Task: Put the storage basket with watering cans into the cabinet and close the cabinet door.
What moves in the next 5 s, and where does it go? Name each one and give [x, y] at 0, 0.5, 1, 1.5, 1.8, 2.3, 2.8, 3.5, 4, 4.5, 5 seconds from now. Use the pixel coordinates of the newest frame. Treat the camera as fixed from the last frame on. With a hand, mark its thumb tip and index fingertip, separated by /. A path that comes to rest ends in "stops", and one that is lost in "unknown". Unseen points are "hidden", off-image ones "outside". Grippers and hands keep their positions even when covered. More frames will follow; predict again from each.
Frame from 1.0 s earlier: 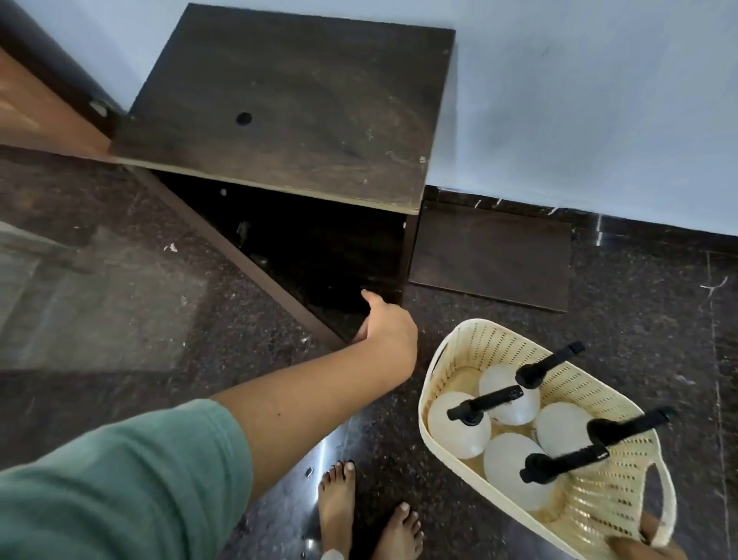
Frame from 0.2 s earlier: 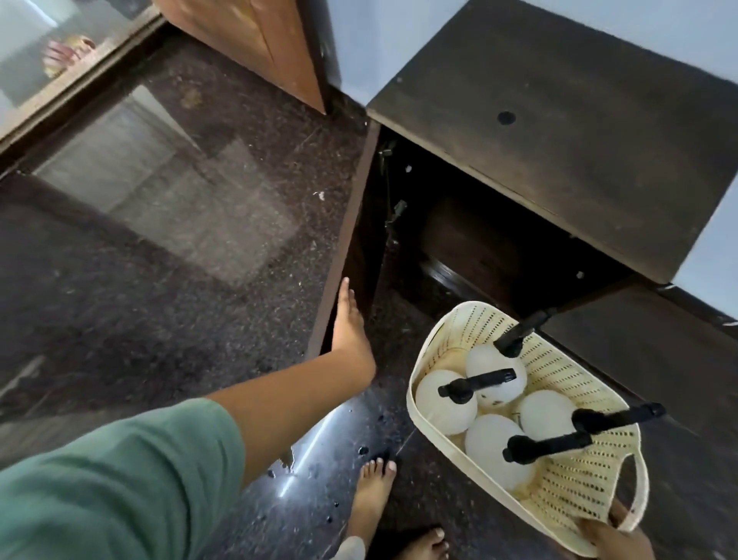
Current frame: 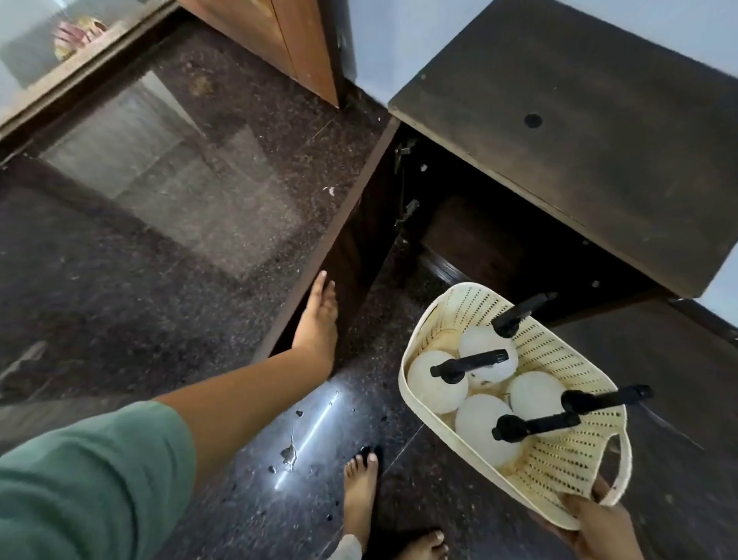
cream plastic basket with spray bottles: hidden [482, 372] [460, 350] [448, 338] [455, 320] [460, 294] [473, 258] [482, 256] [501, 230] [509, 222] [516, 213]
dark wooden cabinet door: hidden [306, 231] [297, 217] stops

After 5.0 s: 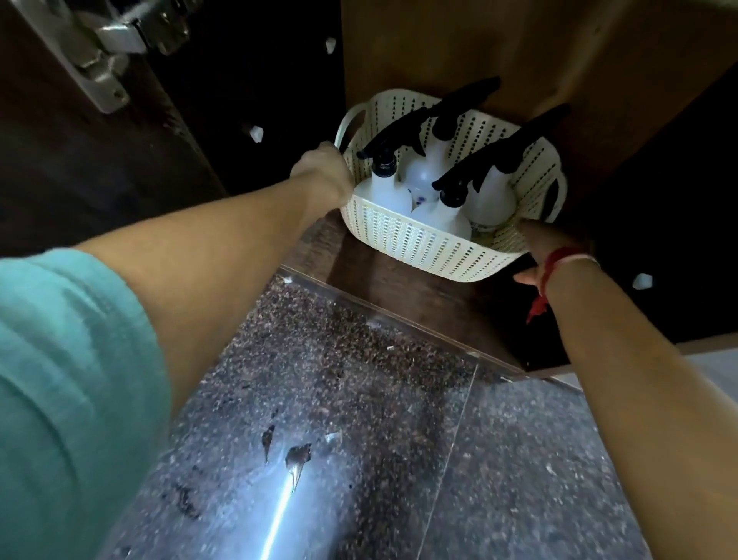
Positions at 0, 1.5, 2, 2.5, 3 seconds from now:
cream plastic basket with spray bottles: [450, 187] [427, 180] [427, 180] [427, 180] hidden
dark wooden cabinet door: [69, 156] [10, 322] [100, 435] [350, 319] [364, 213]
right hand: [516, 223]/[532, 226] outside unknown

